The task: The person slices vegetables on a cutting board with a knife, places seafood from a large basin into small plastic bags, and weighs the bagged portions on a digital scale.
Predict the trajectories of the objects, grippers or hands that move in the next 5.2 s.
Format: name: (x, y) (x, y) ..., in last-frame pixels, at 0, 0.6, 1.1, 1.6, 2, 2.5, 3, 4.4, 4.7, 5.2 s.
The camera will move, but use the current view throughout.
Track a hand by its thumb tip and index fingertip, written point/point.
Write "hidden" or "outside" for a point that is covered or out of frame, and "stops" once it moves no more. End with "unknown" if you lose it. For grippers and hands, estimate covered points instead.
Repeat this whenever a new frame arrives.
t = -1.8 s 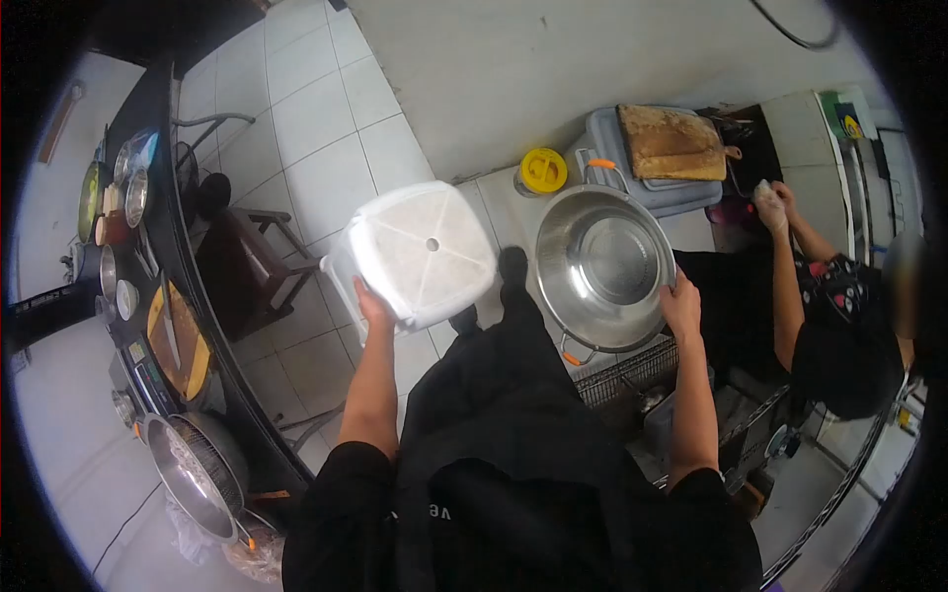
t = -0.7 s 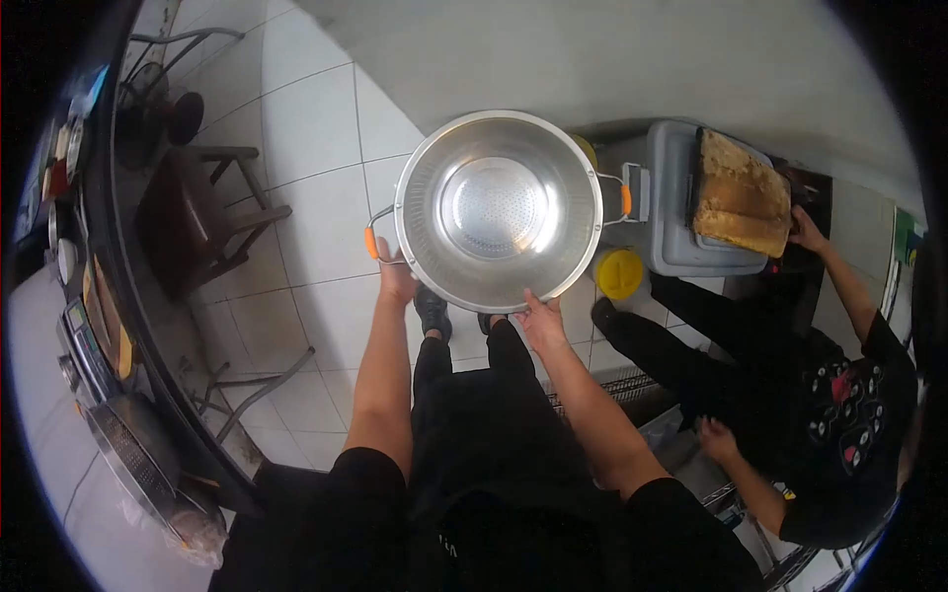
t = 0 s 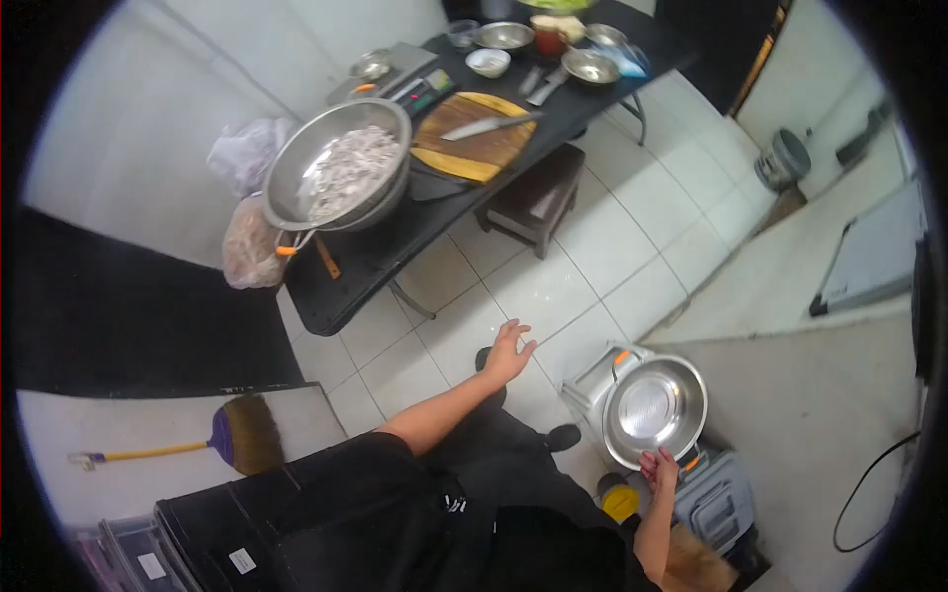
empty steel colander with orange handles: (655, 410) (599, 352) hidden hidden hidden hidden hidden hidden hidden hidden
red mug: (550, 38) (550, 38) (550, 38) (550, 38) (545, 34) (546, 43) (538, 15) outside outside outside
round cream mug lid: (547, 24) (547, 24) (547, 24) (547, 24) (544, 19) (544, 29) (532, 3) (433, 19) (434, 18) (442, 11)
rounded wooden cutting board: (472, 136) (472, 136) (472, 136) (470, 127) (473, 131) (474, 95) stops
left hand: (534, 344)/(527, 328) (403, 217)/(410, 221) (441, 158)/(432, 174) (449, 148)/(438, 163) (452, 157)/(443, 169) (496, 74)/(478, 85) (506, 24)/(477, 23) (441, 7)/(409, 7) (442, 7)/(408, 10) (451, 6)/(416, 6)
right hand: (659, 451)/(656, 447) (549, 212)/(550, 206) (537, 94)/(537, 99) (553, 34)/(553, 38) (562, 29)/(565, 31) (551, 37)/(554, 40) (548, 6)/(552, 12) outside outside outside

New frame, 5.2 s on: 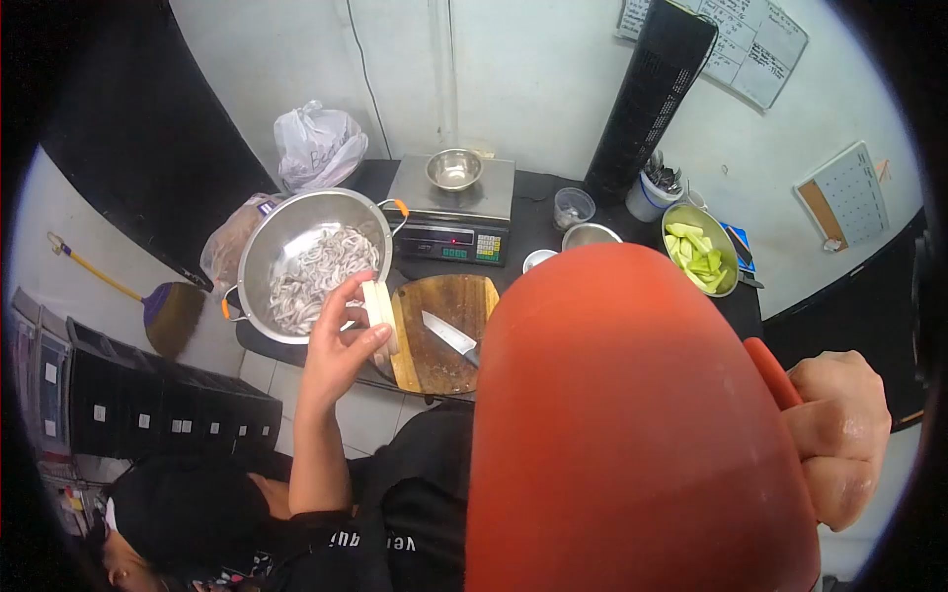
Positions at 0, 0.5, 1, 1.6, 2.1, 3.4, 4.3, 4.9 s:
red mug: (637, 437) (692, 388) (581, 359) (563, 344) (588, 316) (630, 288) stops
round cream mug lid: (381, 317) (389, 311) (466, 320) (569, 331) (594, 299) (641, 278) stops
rounded wooden cutting board: (443, 332) (443, 332) (443, 332) (443, 332) (443, 332) (450, 340) (490, 335) (511, 331)
left hand: (383, 330)/(368, 277) (395, 332)/(373, 270) (470, 385)/(453, 255) (568, 368)/(598, 303) (511, 338)/(490, 290) (401, 335)/(392, 315) (444, 335)/(436, 317) (455, 332)/(446, 322)
right hand: (728, 338)/(778, 398) (757, 475)/(809, 445) (636, 387)/(645, 347) (582, 360)/(590, 347) (609, 327)/(612, 325) (543, 354)/(537, 331) (644, 385)/(660, 377) (638, 353)/(646, 341)

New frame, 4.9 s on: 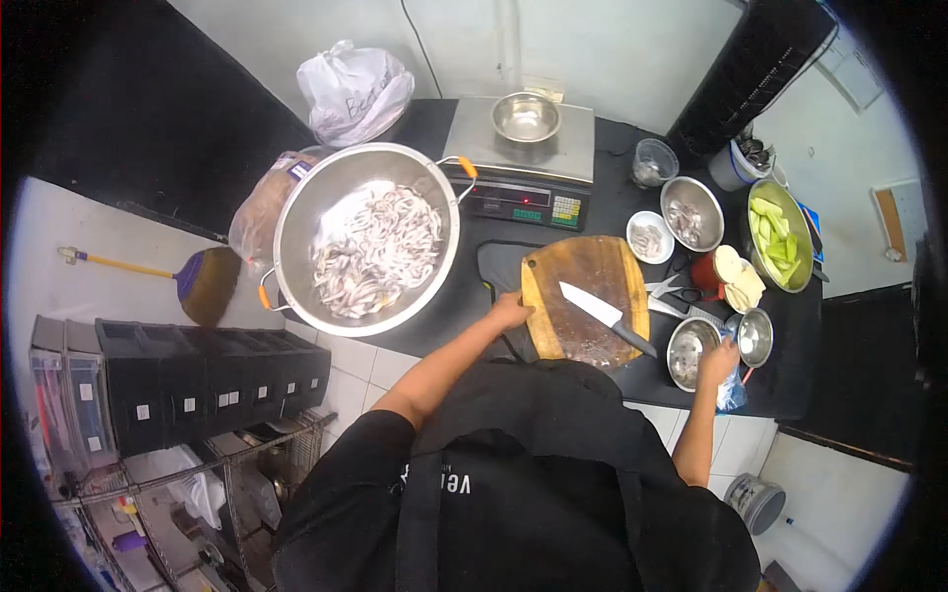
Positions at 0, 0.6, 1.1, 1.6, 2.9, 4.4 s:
rounded wooden cutting board: (585, 300) (598, 316) stops
digital scale: (520, 161) (523, 156) (517, 159) (536, 167) stops
blue pack of plastic bags: (730, 382) (730, 382) (730, 382) (730, 382) (733, 382) (640, 327)
left hand: (531, 309)/(518, 293) (474, 200)/(450, 203) (438, 186)/(438, 194) (468, 204)/(455, 204) (655, 350)/(650, 336) (570, 287)/(556, 295)
right hand: (716, 348)/(725, 337) (602, 230)/(606, 227) (589, 202)/(591, 200) (609, 215)/(608, 211) (743, 398)/(735, 406) (664, 336)/(665, 342)

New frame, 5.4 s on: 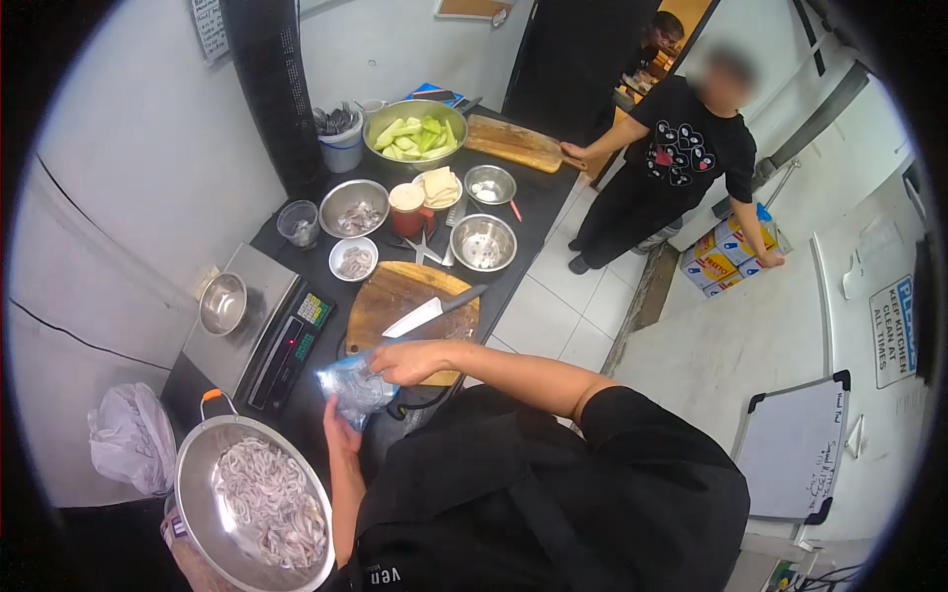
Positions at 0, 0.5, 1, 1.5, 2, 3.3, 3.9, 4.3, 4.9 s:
blue pack of plastic bags: (357, 386) (364, 380) (367, 401) (350, 430) (342, 444) (337, 439) (343, 432) stops
left hand: (331, 394)/(345, 383) (338, 390)/(350, 377) (349, 415)/(353, 402) (343, 461)/(342, 464) (351, 539)/(357, 532) (333, 470)/(315, 459) (275, 509)/(274, 499) (249, 514)/(247, 504) (360, 448)/(342, 434)
right hand: (395, 375)/(374, 377) (395, 376)/(365, 355) (387, 385)/(361, 367) (361, 403)/(349, 399) (356, 425)/(350, 422) (363, 401)/(366, 404) (358, 408)/(345, 401) (367, 412)/(364, 404) (364, 415)/(360, 404)

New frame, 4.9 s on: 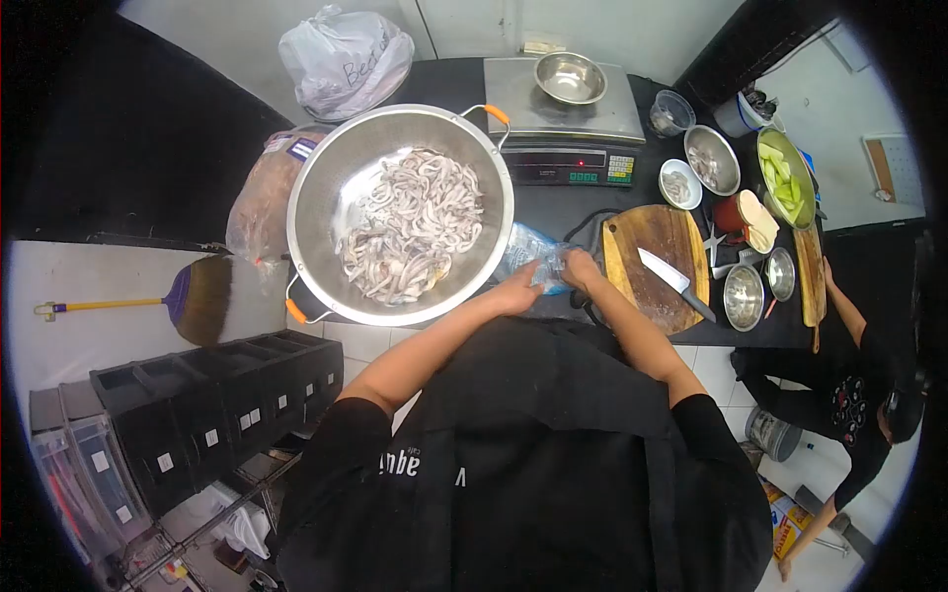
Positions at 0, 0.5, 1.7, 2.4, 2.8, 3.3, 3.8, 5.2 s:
blue pack of plastic bags: (533, 258) (536, 262) (521, 278) (507, 285) (508, 288) (503, 286) (543, 296) (543, 296)
small clear plastic bag: hidden hidden hidden hidden hidden (583, 248) (573, 255) (504, 257)
left hand: (540, 288)/(537, 262) (516, 295)/(503, 249) (469, 285)/(460, 281) (461, 293)/(457, 292) (473, 292)/(466, 295) (465, 307)/(441, 298) (557, 244)/(558, 242) (446, 267)/(445, 247)
right hand: (557, 271)/(562, 260) (563, 273)/(560, 258) (563, 268)/(561, 248) (539, 271)/(530, 270) (532, 270)/(526, 274) (616, 217)/(618, 212) (604, 239)/(602, 232) (582, 230)/(579, 223)

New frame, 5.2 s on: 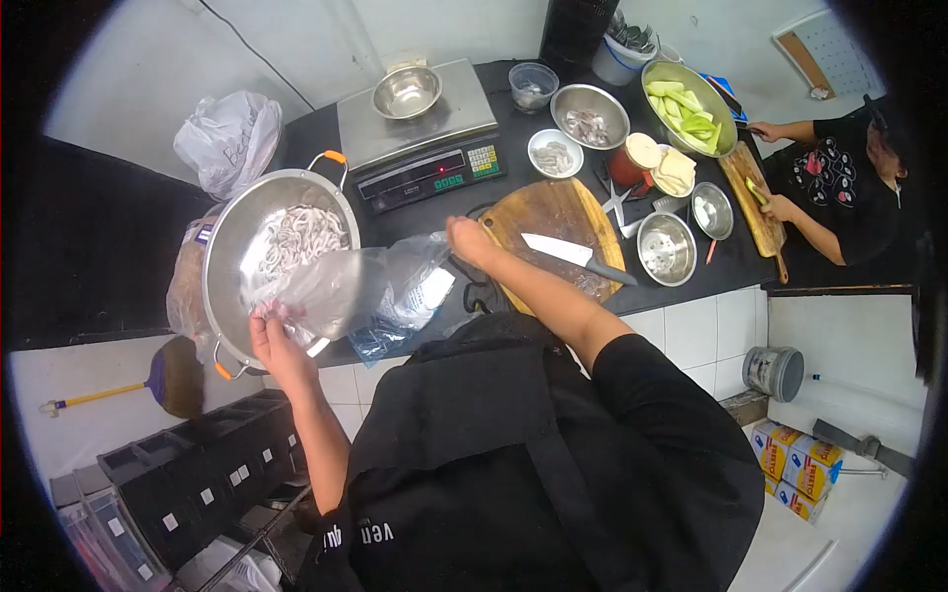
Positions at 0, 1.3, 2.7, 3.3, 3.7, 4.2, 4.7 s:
small clear plastic bag: (326, 292) (307, 264) (360, 270) (418, 248) (428, 254) (402, 184) (421, 142)
knife with silver handle: (656, 212) (663, 204) (451, 217) stops
left hand: (276, 314)/(272, 298) (252, 307)/(242, 301) (335, 301)/(343, 288) (409, 248)/(414, 246) (417, 242)/(416, 242) (381, 181)/(382, 182) (401, 145)/(395, 127)
right hand: (450, 234)/(448, 228) (620, 216)/(621, 212) (390, 243)/(398, 244) (453, 246)/(453, 240) (440, 241)/(440, 238) (425, 156)/(427, 147) (457, 119)/(460, 112)

